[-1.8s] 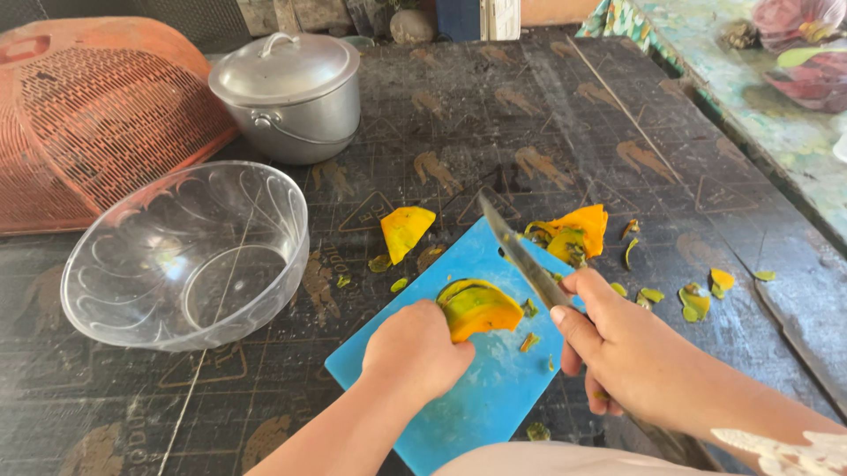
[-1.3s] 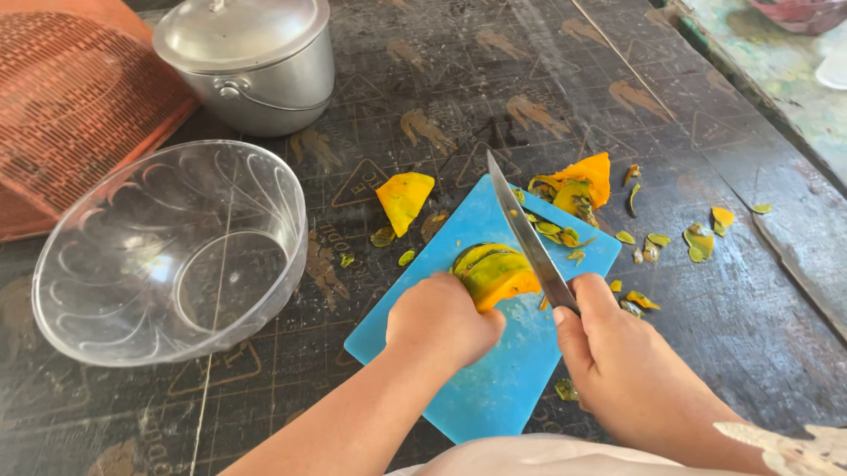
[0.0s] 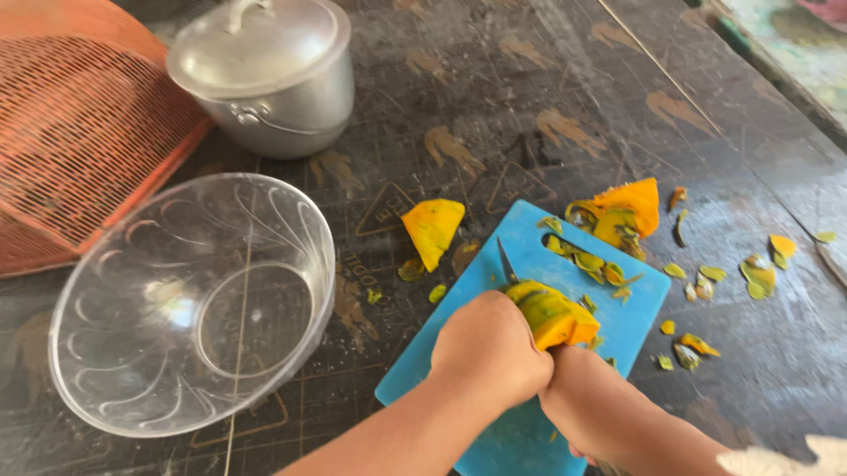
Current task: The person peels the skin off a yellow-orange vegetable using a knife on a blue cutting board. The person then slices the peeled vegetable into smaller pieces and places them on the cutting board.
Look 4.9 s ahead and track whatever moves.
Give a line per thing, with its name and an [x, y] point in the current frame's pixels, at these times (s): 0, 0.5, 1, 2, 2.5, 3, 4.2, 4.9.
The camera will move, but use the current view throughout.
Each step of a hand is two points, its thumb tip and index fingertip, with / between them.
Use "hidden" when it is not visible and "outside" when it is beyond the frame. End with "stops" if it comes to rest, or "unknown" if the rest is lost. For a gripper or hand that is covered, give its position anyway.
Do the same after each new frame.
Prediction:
kitchen knife with wooden handle: [540, 331] [590, 335] [694, 274] [716, 283] [677, 207] [683, 297] [692, 278] [684, 271]
large squash chunk: [540, 315] [532, 350] [577, 376] stops
yellow-orange squash slice: [574, 321] [618, 275] [658, 287] [684, 260] [703, 296] [651, 295] [655, 284] [668, 293]
left hand: [535, 361]/[508, 340] [495, 381]/[465, 334] [663, 298]/[574, 243] [655, 186]/[714, 212] [671, 230]/[710, 259] [642, 227]/[665, 238] [642, 219]/[688, 241] [621, 231]/[686, 262]
right hand: [551, 389]/[555, 420] [580, 332]/[589, 371] [648, 316]/[662, 321] [779, 316]/[692, 213] [724, 230]/[653, 214] [723, 322]/[653, 241] [736, 303]/[657, 204] [729, 291]/[667, 208]

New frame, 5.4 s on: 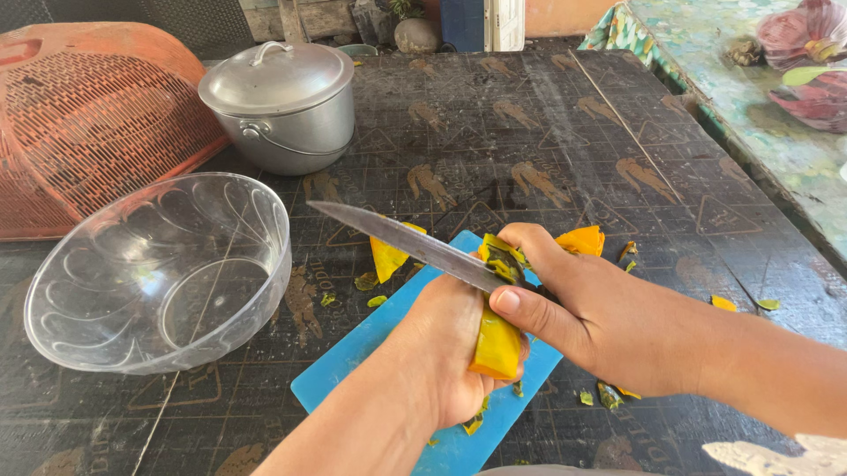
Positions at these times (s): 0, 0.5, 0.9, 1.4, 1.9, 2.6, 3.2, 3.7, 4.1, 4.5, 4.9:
kitchen knife with wooden handle: [492, 282] [484, 289] [514, 241] [520, 278] [514, 247] [508, 226] [540, 259] [501, 261] [519, 282] [523, 276] [485, 265]
yellow-orange squash slice: [500, 320] [503, 339] [497, 317] [490, 294] [508, 288] [505, 312] [491, 296] [495, 319] [485, 321] [478, 317] [487, 329]
left hand: [500, 264]/[512, 287] [499, 278]/[518, 304] [474, 255]/[523, 284] [491, 245]/[518, 265] [508, 229]/[526, 249] [491, 237]/[535, 275] [468, 230]/[506, 253] [466, 247]/[502, 271] [479, 269]/[502, 285] [481, 254]/[505, 282] [472, 245]/[505, 262]
right hand: [504, 300]/[508, 264] [493, 299]/[493, 286] [531, 243]/[521, 291] [525, 292]/[505, 237] [523, 267]/[502, 236] [516, 242]/[530, 242] [548, 251]/[516, 222] [512, 263]/[491, 253] [530, 274]/[494, 270] [533, 276]/[504, 254] [493, 274]/[490, 266]

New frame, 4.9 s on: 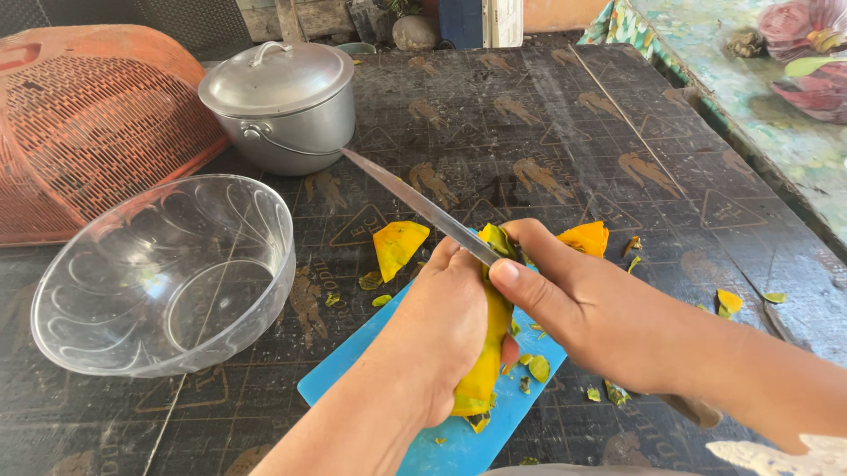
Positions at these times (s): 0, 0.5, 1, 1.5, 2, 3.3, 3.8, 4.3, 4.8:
kitchen knife with wooden handle: [490, 259] [518, 261] [499, 265] [581, 278] [628, 280] [493, 245] [528, 286] [561, 307] [607, 362]
large squash chunk: [466, 401] [466, 401] [466, 401] [466, 401] [466, 401] [466, 401] [466, 401] [466, 401] [467, 353]
yellow-orange squash slice: [492, 324] [478, 303] [487, 312] [468, 309] [479, 297] [485, 306] [488, 280] [404, 211] [345, 242]
left hand: [476, 239]/[510, 256] [463, 235]/[502, 269] [476, 251]/[503, 277] [482, 266]/[524, 271] [493, 239]/[552, 282] [484, 230]/[507, 248] [474, 246]/[492, 259] [426, 231]/[395, 200] [458, 392]/[443, 300]
right hand: [499, 268]/[494, 260] [539, 266]/[505, 249] [506, 277]/[493, 250] [590, 240]/[657, 339] [639, 218]/[720, 332] [490, 254]/[488, 193] [546, 302]/[532, 228] [558, 320]/[573, 315] [604, 380]/[605, 371]

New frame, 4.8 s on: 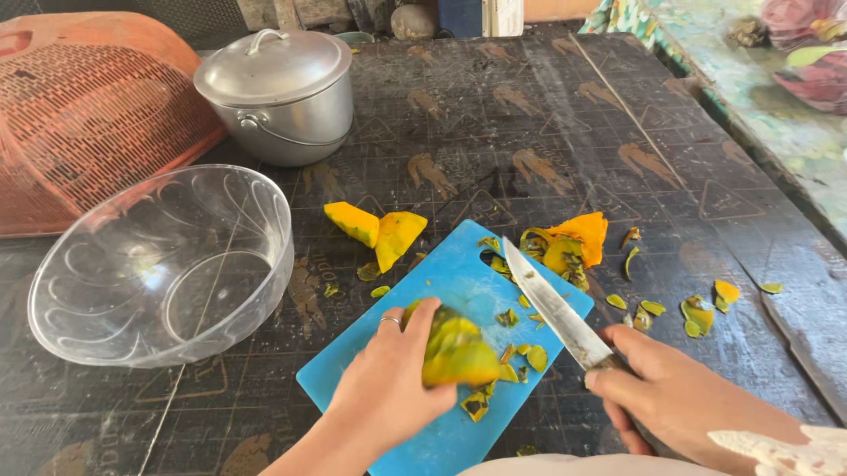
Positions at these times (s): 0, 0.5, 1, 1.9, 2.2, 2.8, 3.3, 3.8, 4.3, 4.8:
kitchen knife with wooden handle: [596, 354] [533, 326] [543, 331] [522, 328] [507, 343] [538, 284] [565, 238] [522, 289] [501, 269] [527, 278]
large squash chunk: [453, 349] [455, 306] [480, 309] [474, 295] [481, 295] [430, 328] [477, 394] stops
yellow-orange squash slice: hidden hidden hidden [510, 290] [521, 296] [508, 302] [495, 269] [500, 274] [493, 265] [493, 261]
left hand: [447, 387]/[432, 295] [454, 342]/[423, 325] [483, 333]/[440, 312] [492, 355]/[460, 338] [497, 351]/[465, 336] [393, 378]/[386, 337] [476, 219]/[511, 236] [505, 194]/[526, 223] [475, 207]/[488, 221] [480, 205]/[516, 207]
right hand: [593, 372]/[593, 363] [537, 358]/[553, 340] [560, 363]/[587, 347] [526, 370]/[549, 349] [515, 379]/[536, 365] [526, 335]/[565, 296] [579, 240]/[557, 263] [545, 305]/[537, 224] [514, 296]/[490, 220] [547, 285]/[525, 222]

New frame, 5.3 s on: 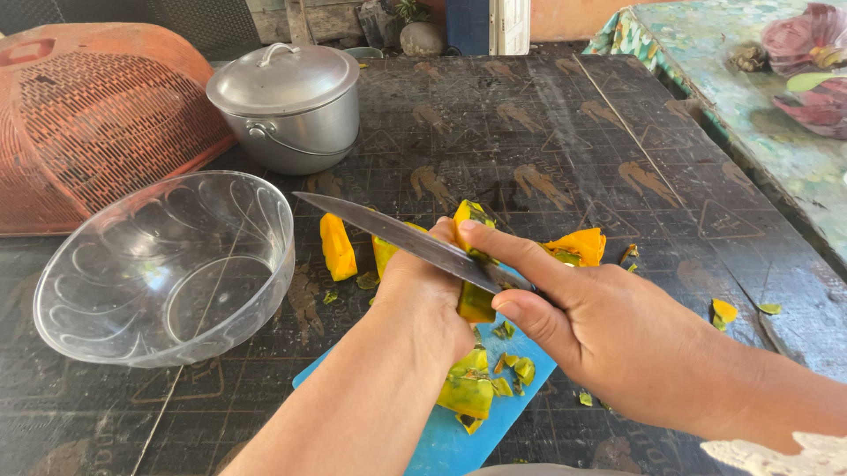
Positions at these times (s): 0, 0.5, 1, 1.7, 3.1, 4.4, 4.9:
kitchen knife with wooden handle: [500, 280] [567, 222] [590, 283] [588, 273] [541, 242] [533, 290] [516, 285]
yellow-orange squash slice: [476, 264] [479, 262] [490, 285] [505, 295] [508, 293] [490, 310] [476, 283]
left hand: [450, 216]/[472, 230] [482, 226]/[480, 236] [519, 241]/[518, 259] [521, 255]/[524, 269] [506, 246]/[497, 262] [499, 262]/[496, 273] [480, 246]/[483, 252]
right hand: [508, 300]/[494, 233] [572, 196]/[548, 220] [611, 232]/[661, 362] [587, 250]/[585, 265] [523, 249]/[569, 269] [503, 258]/[541, 326] [538, 282]/[502, 249]

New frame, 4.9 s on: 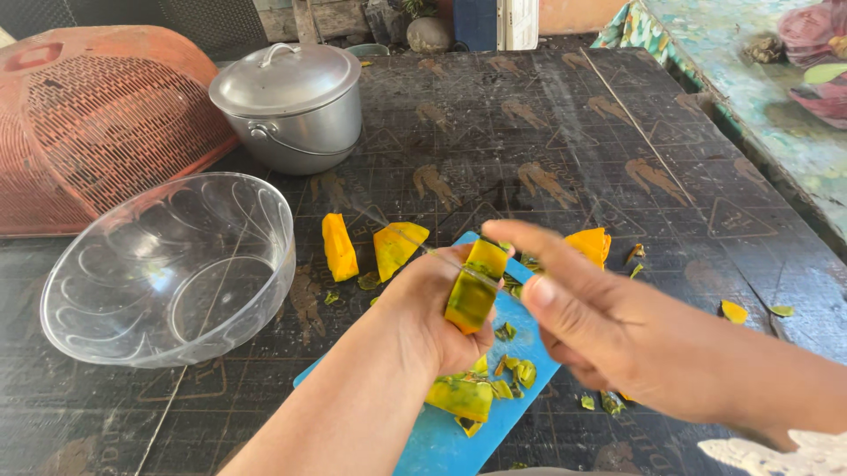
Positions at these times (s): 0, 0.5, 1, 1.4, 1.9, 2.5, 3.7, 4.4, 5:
kitchen knife with wooden handle: [516, 288] [465, 300] [581, 283] [548, 294] [400, 319] [418, 291] [457, 261] [429, 268] [451, 256]
yellow-orange squash slice: [478, 284] [458, 319] [459, 318] [420, 324] [390, 309] [429, 331] [430, 308] [413, 291] [443, 322]
left hand: [482, 247]/[485, 254] [453, 274]/[454, 285] [449, 286]/[466, 291] [428, 275]/[434, 293] [387, 287]/[403, 306] [409, 292]/[438, 319] [387, 267]/[425, 280] [381, 232]/[428, 260] [412, 269]/[453, 300]
right hand: [538, 286]/[504, 251] [486, 323]/[467, 283] [564, 259]/[591, 326] [531, 270]/[560, 300] [400, 345]/[439, 261] [377, 270]/[404, 279] [427, 255]/[451, 232] [413, 284]/[440, 208] [425, 240]/[446, 280]

